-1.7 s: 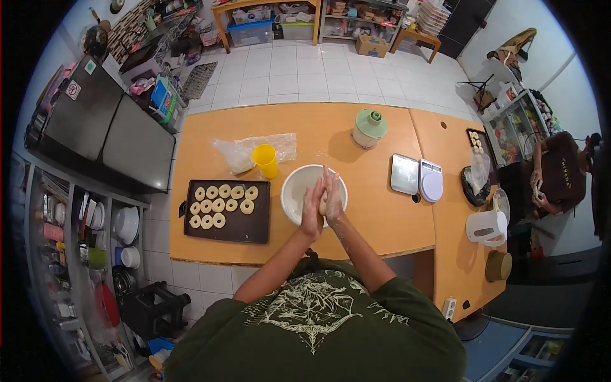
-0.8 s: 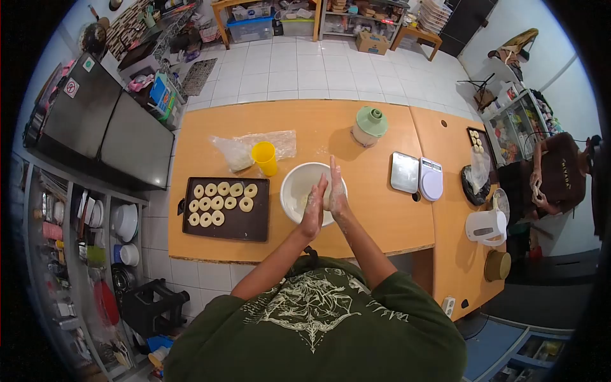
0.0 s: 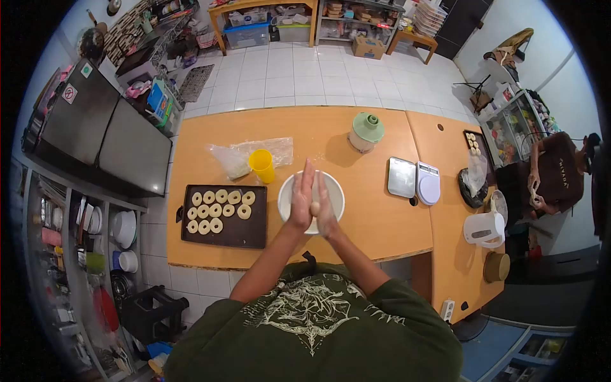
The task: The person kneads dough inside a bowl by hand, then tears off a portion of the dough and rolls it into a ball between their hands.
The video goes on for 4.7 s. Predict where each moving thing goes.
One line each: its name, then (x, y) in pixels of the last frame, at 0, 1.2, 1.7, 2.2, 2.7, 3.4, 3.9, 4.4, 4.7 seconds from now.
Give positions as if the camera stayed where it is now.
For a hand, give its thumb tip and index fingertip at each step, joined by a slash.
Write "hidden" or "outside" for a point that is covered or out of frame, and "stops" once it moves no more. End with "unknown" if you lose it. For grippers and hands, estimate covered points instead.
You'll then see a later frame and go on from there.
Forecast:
small pale dough ball: (315, 208) (321, 208) (304, 199) (309, 210) hidden hidden (318, 200) stops
left hand: (299, 175)/(309, 160) (301, 184)/(318, 168) (284, 175)/(299, 161) (293, 178)/(320, 170) (285, 172)/(302, 162) (325, 188)/(330, 163) (317, 184)/(313, 158) (328, 193)/(325, 159) (282, 170)/(317, 159)
right hand: (325, 188)/(322, 168) (336, 175)/(327, 158) (302, 193)/(304, 168) (312, 182)/(311, 158) (302, 204)/(302, 176) (340, 168)/(329, 158) (334, 173)/(308, 172) (327, 181)/(303, 179) (324, 178)/(317, 162)

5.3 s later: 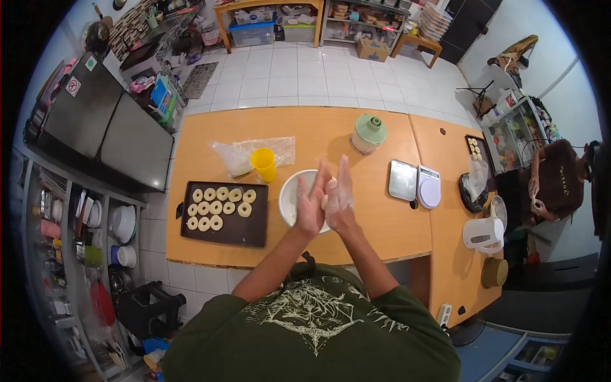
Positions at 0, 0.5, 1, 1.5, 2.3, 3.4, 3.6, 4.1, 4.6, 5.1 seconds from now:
small pale dough ball: (325, 202) (322, 206) (320, 210) (320, 211) (320, 213) (312, 206) (320, 212) stops
left hand: (298, 174)/(325, 161) (295, 179)/(334, 156) (296, 171)/(335, 167) (296, 175)/(316, 157) (296, 175)/(333, 170) (289, 174)/(329, 167) (299, 174)/(336, 169) (294, 177)/(322, 166) (295, 174)/(337, 169) (286, 174)/(319, 164)
right hand: (332, 179)/(344, 157) (295, 197)/(312, 158) (316, 180)/(324, 146) (304, 186)/(310, 155) (312, 176)/(315, 153) (342, 170)/(331, 142) (318, 175)/(324, 152) (312, 178)/(320, 160) (310, 179)/(321, 161) (315, 188)/(319, 167)

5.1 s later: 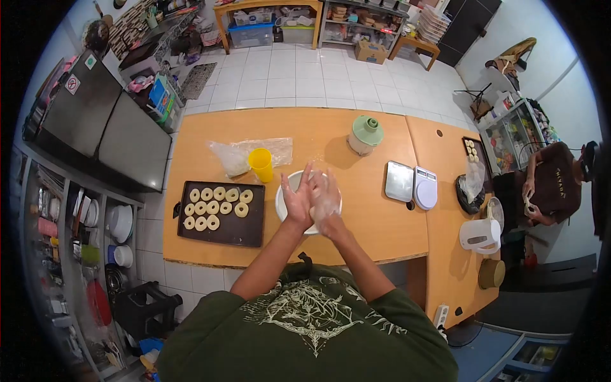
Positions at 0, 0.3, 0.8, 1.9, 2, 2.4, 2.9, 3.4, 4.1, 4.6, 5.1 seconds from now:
left hand: (283, 174)/(316, 164) (277, 188)/(296, 162) (281, 173)/(321, 165) (283, 182)/(328, 175) (282, 182)/(333, 180) (280, 201)/(318, 186) (281, 212)/(319, 186) (281, 193)/(334, 191) (281, 188)/(327, 194) (284, 186)/(323, 190) (292, 183)/(331, 190)
right hand: (312, 188)/(316, 167) (294, 204)/(292, 177) (325, 176)/(329, 147) (297, 202)/(309, 160) (281, 226)/(287, 180) (286, 214)/(299, 172) (281, 224)/(292, 180) (284, 225)/(290, 185) (302, 211)/(311, 178) (304, 203)/(312, 177) (310, 193)/(321, 171)

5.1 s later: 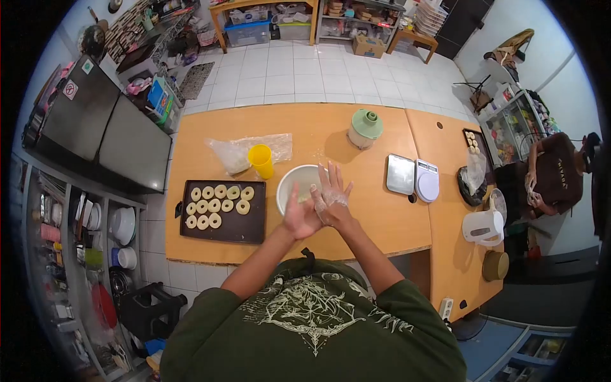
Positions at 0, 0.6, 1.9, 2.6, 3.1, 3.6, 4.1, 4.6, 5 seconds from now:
small pale dough ball: hidden hidden (316, 207) hidden hidden hidden hidden hidden (307, 193)
left hand: (292, 178)/(332, 184) (294, 184)/(336, 185) (289, 173)/(332, 170) (290, 176)/(337, 169) (290, 198)/(325, 182) (289, 183)/(335, 177) unknown
right hand: (310, 188)/(321, 165) (299, 198)/(307, 176) (316, 173)/(322, 150) (281, 203)/(284, 170) (279, 211)/(283, 174) (277, 211)/(284, 171) (289, 193)/(299, 155) (295, 192)/(302, 157) (297, 192)/(304, 162)

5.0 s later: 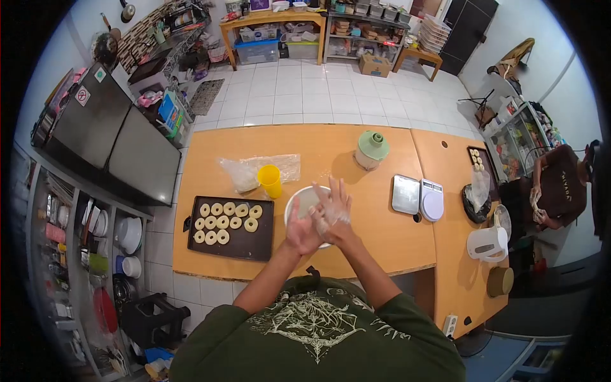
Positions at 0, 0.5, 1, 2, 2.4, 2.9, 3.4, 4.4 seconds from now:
left hand: (294, 196)/(332, 192) (298, 197)/(334, 198) (301, 200)/(337, 201) (287, 186)/(326, 185) (295, 199)/(335, 193) (298, 199)/(333, 189) (311, 201)/(317, 173) (315, 213)/(330, 185)
right hand: (304, 212)/(312, 183) (306, 217)/(312, 190) (306, 222)/(312, 194) (301, 218)/(307, 189) (290, 229)/(293, 198) (290, 222)/(293, 191) (351, 191)/(330, 171) (352, 186)/(334, 174)

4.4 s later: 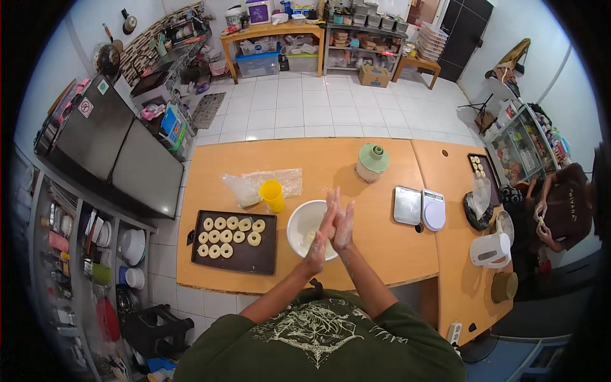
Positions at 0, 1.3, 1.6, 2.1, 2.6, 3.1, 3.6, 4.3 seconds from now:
small pale dough ball: hidden (316, 232) (329, 232) (326, 234) (330, 238) (333, 232) (332, 232) hidden
left hand: (316, 229)/(331, 201) (295, 207)/(317, 195) (303, 213)/(329, 202) (304, 212)/(325, 202) (312, 216)/(330, 207) (311, 211)/(329, 200) (312, 216)/(328, 200) (298, 201)/(321, 192)
right hand: (352, 201)/(335, 188) (324, 212)/(321, 195) (341, 203)/(334, 190) (331, 208)/(327, 193) (342, 206)/(332, 194) (349, 199)/(337, 185) (348, 198)/(337, 183) (324, 220)/(319, 195)

